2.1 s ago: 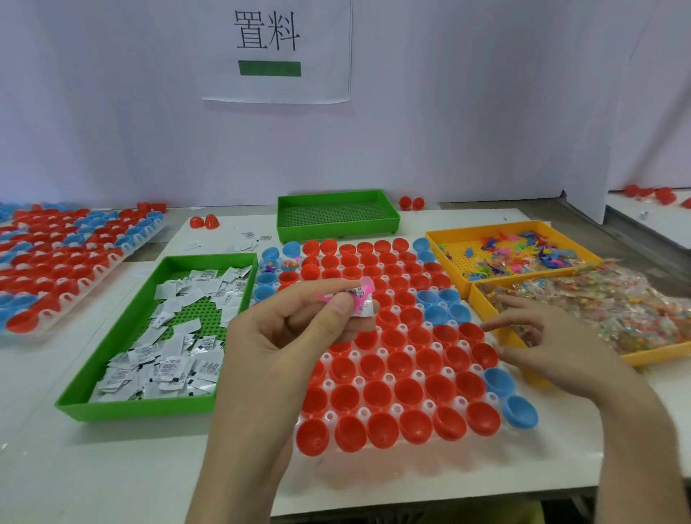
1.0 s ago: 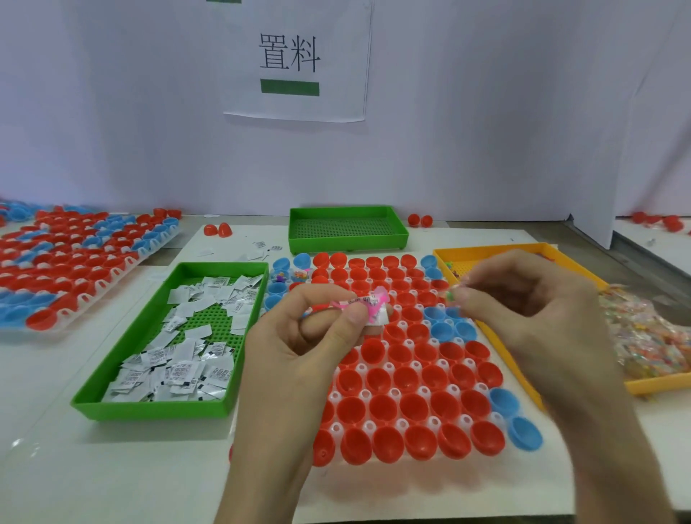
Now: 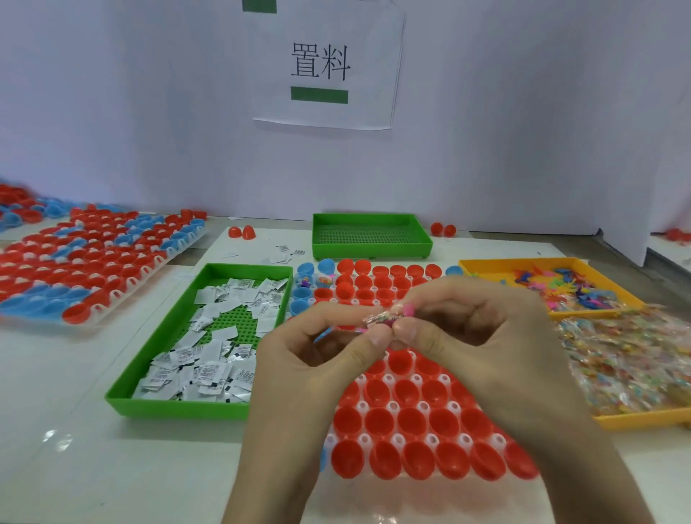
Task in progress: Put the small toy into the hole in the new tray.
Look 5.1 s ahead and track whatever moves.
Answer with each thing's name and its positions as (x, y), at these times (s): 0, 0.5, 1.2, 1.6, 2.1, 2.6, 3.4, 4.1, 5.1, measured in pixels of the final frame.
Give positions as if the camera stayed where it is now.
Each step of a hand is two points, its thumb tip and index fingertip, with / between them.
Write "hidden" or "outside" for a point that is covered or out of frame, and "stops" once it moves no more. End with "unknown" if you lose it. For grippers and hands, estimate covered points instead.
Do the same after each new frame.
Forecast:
pink toy with white sachet: (393, 317) (342, 267) (343, 276) (342, 275) (342, 275) (343, 277) (343, 277) (343, 278) (340, 270)
left hand: (405, 335)/(388, 313) (288, 313)/(296, 297) (280, 314)/(286, 302) (279, 317)/(285, 303) (268, 317)/(277, 305) (262, 317)/(270, 305) (269, 317)/(277, 307) (261, 317)/(268, 305) (259, 318)/(266, 308)
right hand: (398, 328)/(393, 315) (340, 265)/(342, 262) (344, 278)/(343, 277) (341, 274)/(338, 275) (341, 271)/(338, 273) (337, 253)/(338, 254) (347, 266)/(345, 264) (343, 280)/(340, 272) (343, 266)/(340, 264)

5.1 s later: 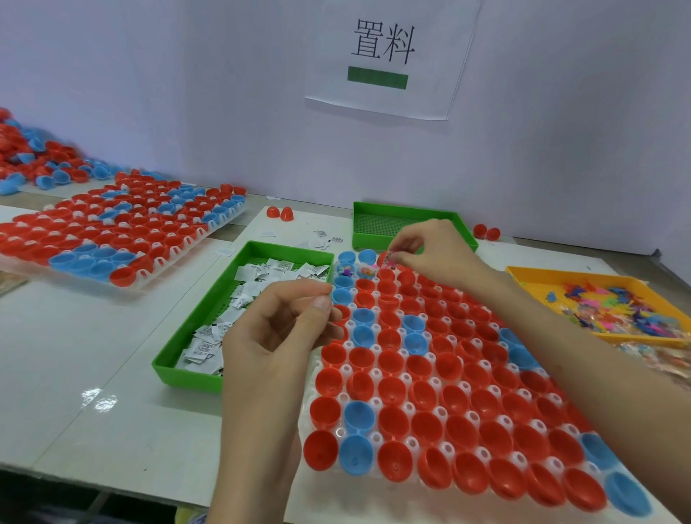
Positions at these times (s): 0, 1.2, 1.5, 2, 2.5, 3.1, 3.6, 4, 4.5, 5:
pink toy with white sachet: (387, 263) (333, 291) (325, 289) (324, 288) (320, 288) (323, 290) (320, 290) (325, 290) (319, 289) (316, 288)
red plastic egg shell: (385, 269) (385, 269) (386, 268) (399, 219) (421, 199) (405, 279) (405, 279) (416, 273) (392, 264) (384, 265)
left hand: (327, 305)/(336, 295) (331, 300)/(324, 272) (323, 303)/(320, 274) (323, 296)/(318, 268) (318, 297)/(316, 271) (321, 299)/(319, 273) (318, 298)/(316, 274) (321, 299)/(319, 274) (318, 299)/(316, 275) (315, 298)/(313, 274)
right hand: (389, 259)/(387, 257) (397, 242)/(389, 239) (379, 270)/(378, 263) (406, 225)/(403, 215) (421, 212)/(422, 200) (440, 215)/(434, 204) (411, 269)/(413, 269) (423, 265)/(416, 267) (398, 247)/(385, 255) (384, 249)/(376, 236)

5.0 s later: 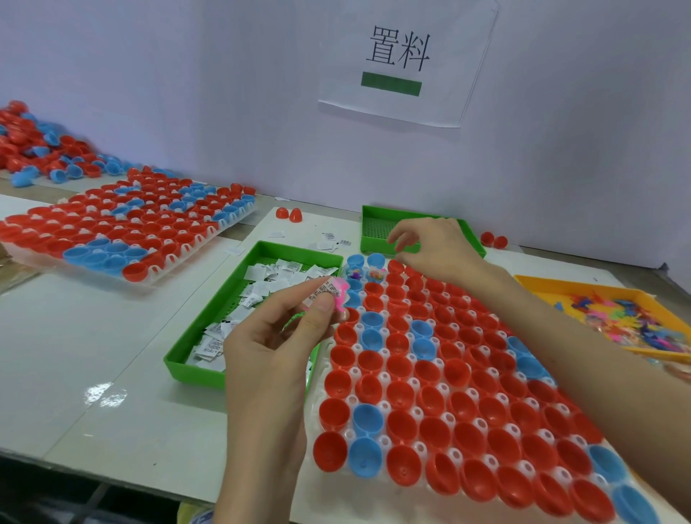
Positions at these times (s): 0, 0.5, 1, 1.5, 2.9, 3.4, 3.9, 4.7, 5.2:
pink toy with white sachet: (334, 291) (343, 293) (374, 296) (391, 284) (411, 252) (395, 276) stops
left hand: (333, 300)/(330, 276) (341, 298)/(327, 273) (367, 301)/(369, 284) (392, 304)/(376, 273) (325, 292)/(329, 275) (321, 295)/(325, 282) (318, 296)/(324, 286) (298, 330)/(309, 309) (295, 338)/(306, 338)
right hand: (393, 254)/(386, 240) (355, 255)/(345, 251) (379, 282)/(375, 273) (402, 275)/(397, 269) (409, 248)/(416, 243) (390, 270)/(388, 268) (390, 267)/(392, 264) (462, 229)/(458, 230) (578, 330)/(581, 327)

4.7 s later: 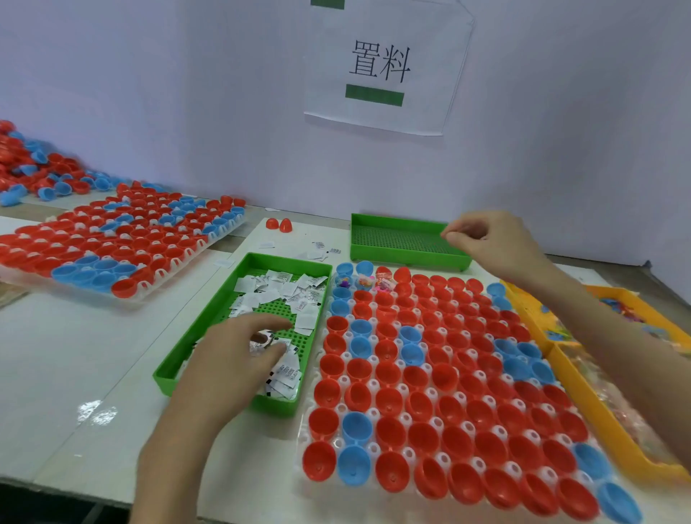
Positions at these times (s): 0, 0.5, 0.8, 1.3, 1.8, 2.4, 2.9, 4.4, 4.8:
white printed sachet: hidden hidden hidden hidden (275, 328) (457, 323) (540, 355) (497, 343) (485, 340)
small red toy: hidden hidden hidden hidden (595, 306) (598, 287) (515, 339) (478, 337) (469, 335)
small clear packet: hidden hidden hidden hidden hidden hidden hidden (566, 308) (485, 289)
left hand: (287, 341)/(298, 320) (285, 349)/(295, 348) (277, 333)/(290, 334) (274, 345)/(286, 341) (262, 319)/(275, 310) (451, 331)/(437, 294) (529, 362)/(524, 318) (480, 357)/(472, 320) (476, 348)/(461, 319)
right hand: (447, 235)/(442, 236) (564, 330)/(567, 326) (562, 306)/(569, 311) (571, 318)/(573, 316) (598, 304)/(593, 301) (593, 267)/(614, 252) (516, 336)/(527, 326) (560, 302)/(566, 301) (486, 294)/(487, 283)

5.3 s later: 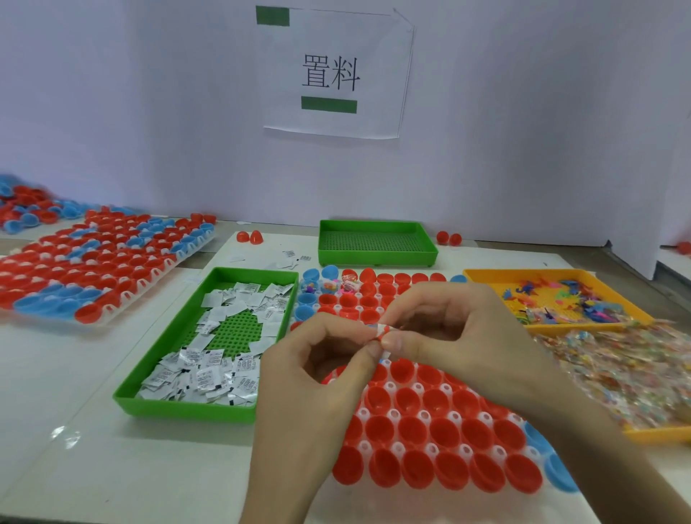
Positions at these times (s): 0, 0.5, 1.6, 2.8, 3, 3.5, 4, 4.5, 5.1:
white printed sachet: (384, 340) (361, 324) (368, 287) stops
small red toy: (382, 336) (356, 316) (366, 283) hidden hidden hidden hidden hidden hidden
small clear packet: (384, 330) (361, 308) hidden hidden hidden hidden hidden hidden hidden
white printed sachet: hidden hidden hidden hidden (251, 370) (267, 298) (371, 305) (382, 321) (367, 314)
small orange toy: hidden hidden hidden hidden hidden (517, 267) (371, 290) (390, 316) (366, 311)
left hand: (385, 346)/(386, 341) (351, 340)/(357, 327) (292, 329)/(301, 325) (244, 370)/(253, 358) (243, 367)/(252, 366) (274, 300)/(265, 297) (371, 307)/(374, 279) (390, 335)/(396, 304) (372, 327)/(365, 304)
right hand: (380, 340)/(380, 329) (358, 317)/(358, 305) (362, 286)/(362, 280) (514, 314)/(515, 312) (514, 315)/(518, 311) (510, 275)/(519, 276) (385, 294)/(378, 285) (392, 318)/(382, 286) (528, 312)/(536, 310)

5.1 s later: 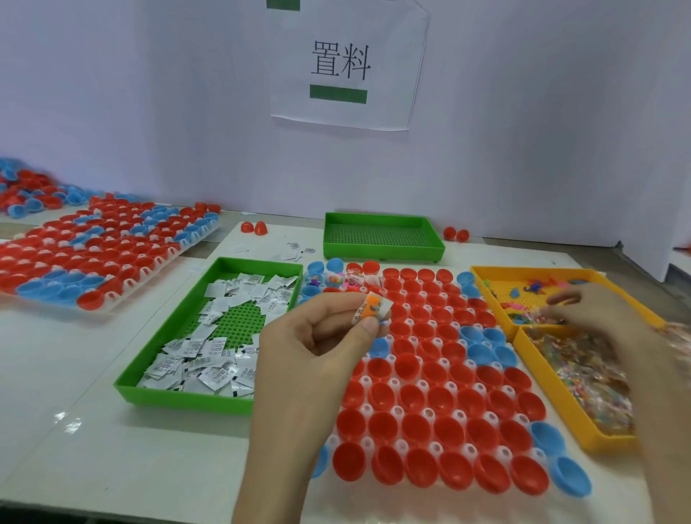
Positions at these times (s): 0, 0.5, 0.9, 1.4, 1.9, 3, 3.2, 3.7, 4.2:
white printed sachet: (374, 309) (386, 316) (386, 316) (386, 324) (378, 330) (391, 280) stops
small orange toy: (371, 306) (378, 312) (381, 314) (385, 321) (387, 326) hidden hidden (391, 280) (391, 280)
small clear packet: (539, 313) (542, 284) (484, 254) (398, 316) hidden hidden hidden hidden hidden
left hand: (379, 322)/(372, 298) (391, 331)/(384, 305) (389, 332)/(387, 310) (394, 337)/(375, 298) (403, 342)/(380, 327) (314, 309)/(320, 299) (316, 311)/(321, 301) (257, 338)/(268, 317) (264, 335)/(260, 345)
right hand: (536, 311)/(544, 309) (553, 278)/(556, 278) (483, 255)/(491, 248) (400, 314)/(378, 309) (384, 334)/(373, 329) (388, 282)/(389, 274) (386, 282)/(388, 276) (488, 250)/(483, 251) (523, 300)/(526, 303)

